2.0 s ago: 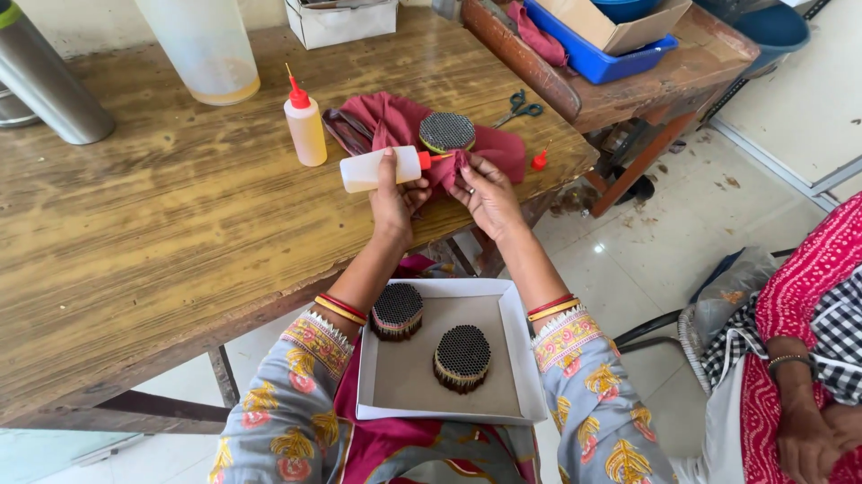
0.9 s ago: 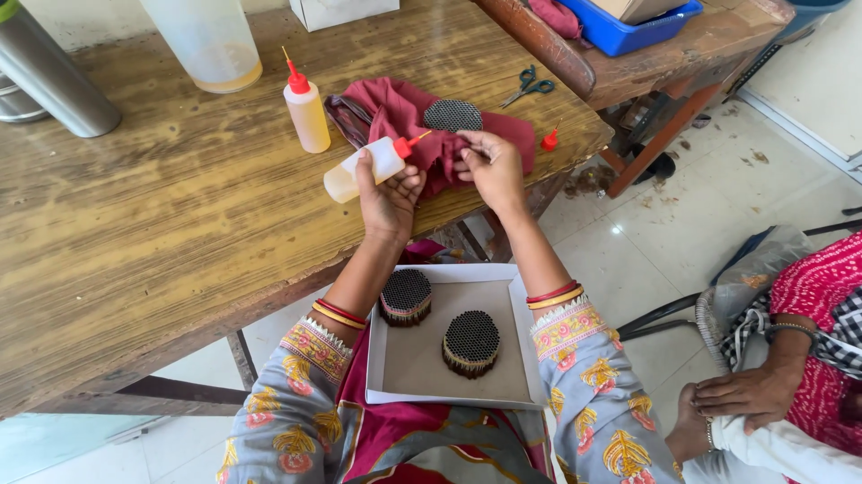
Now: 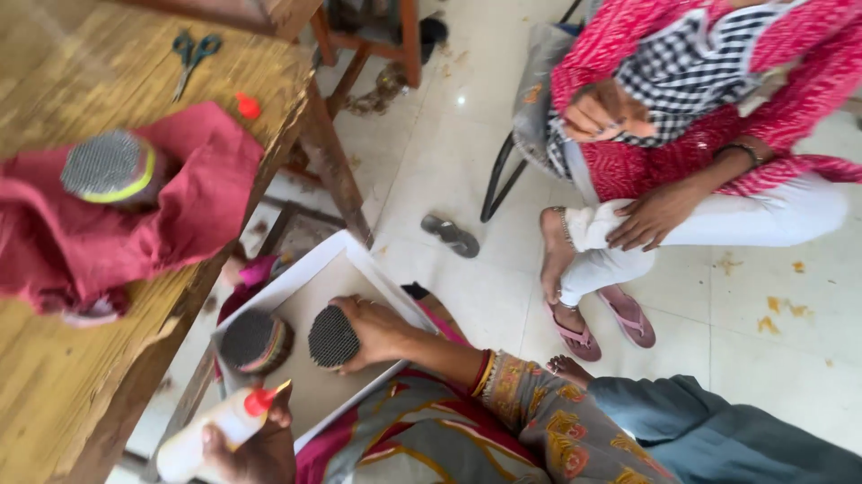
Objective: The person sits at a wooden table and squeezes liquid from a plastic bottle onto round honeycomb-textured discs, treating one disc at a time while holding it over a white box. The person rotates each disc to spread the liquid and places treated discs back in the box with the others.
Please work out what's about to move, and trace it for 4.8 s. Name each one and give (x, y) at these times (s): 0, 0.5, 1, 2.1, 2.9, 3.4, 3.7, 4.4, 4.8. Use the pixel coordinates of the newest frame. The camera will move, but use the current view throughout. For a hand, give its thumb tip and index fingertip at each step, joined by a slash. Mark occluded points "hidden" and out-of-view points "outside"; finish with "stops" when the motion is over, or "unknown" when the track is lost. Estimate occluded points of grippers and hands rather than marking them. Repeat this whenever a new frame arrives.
squeeze bottle with red nozzle: (213, 433) (251, 420) (254, 424) (325, 414) (327, 418) stops
round honeycomb bundle with yellow band: (338, 336) (334, 358) (338, 356) (348, 354) (348, 351) stops
left hand: (206, 438)/(261, 409) (238, 420)/(287, 375) (244, 421)/(291, 376) (343, 380)/(301, 360) (353, 384)/(307, 363) stops
right hand: (343, 374)/(332, 296) (347, 407)/(324, 314) (353, 403)/(321, 321) (360, 395)/(330, 326) (360, 392)/(332, 321) (360, 393)/(332, 319) (361, 393)/(333, 318) (359, 390)/(333, 313) (360, 388)/(335, 311)

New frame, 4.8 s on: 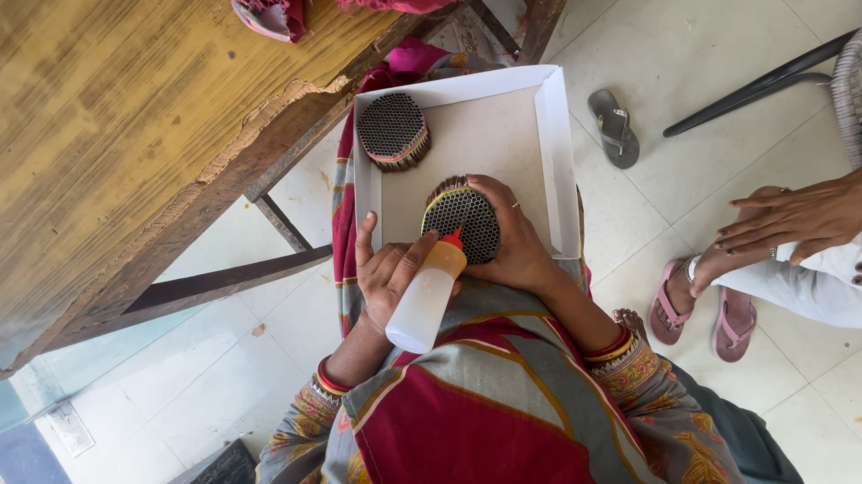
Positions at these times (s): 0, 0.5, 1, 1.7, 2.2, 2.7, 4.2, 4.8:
round honeycomb bundle with yellow band: (462, 222) (461, 221) (463, 219) (464, 216) (465, 216) (467, 213) (473, 207) (474, 205)
right hand: (454, 269)/(473, 180) (453, 269)/(475, 179) (453, 267)/(477, 178) (452, 264)/(482, 175) (453, 263)/(484, 173) (454, 262)/(487, 171) (457, 255)/(497, 163) (455, 252)/(499, 162)

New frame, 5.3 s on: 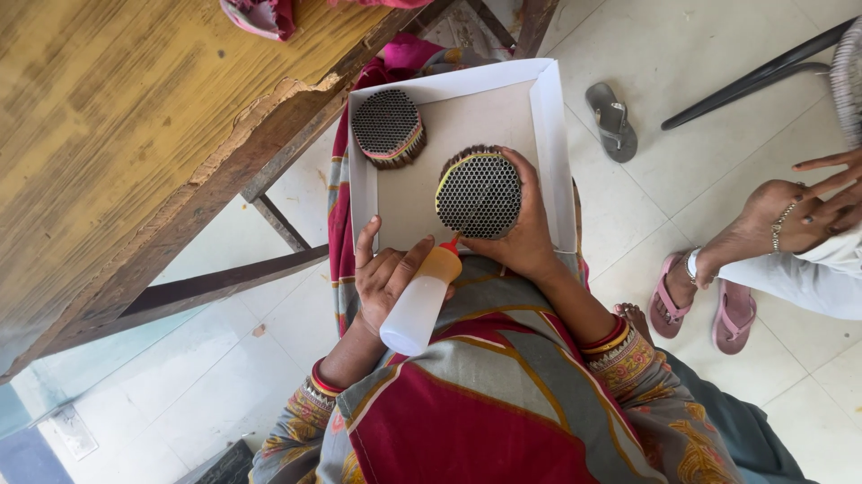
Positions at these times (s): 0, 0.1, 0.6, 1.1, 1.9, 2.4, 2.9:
squeeze bottle with red nozzle: (420, 298) (419, 302) (441, 295) (453, 281) (367, 251) (403, 268) (416, 279)
round honeycomb bundle with yellow band: (478, 194) (477, 193) (472, 200) (470, 202) (496, 178) stops
left hand: (456, 278)/(429, 236) (455, 278)/(428, 235) (480, 280)/(453, 227) (491, 266)/(465, 213) (377, 249)/(397, 207) (432, 264)/(427, 216) (451, 267)/(437, 244)
right hand: (457, 240)/(507, 149) (457, 241)/(507, 150) (461, 245)/(493, 161) (461, 245)/(490, 166) (468, 228)/(532, 137) stops

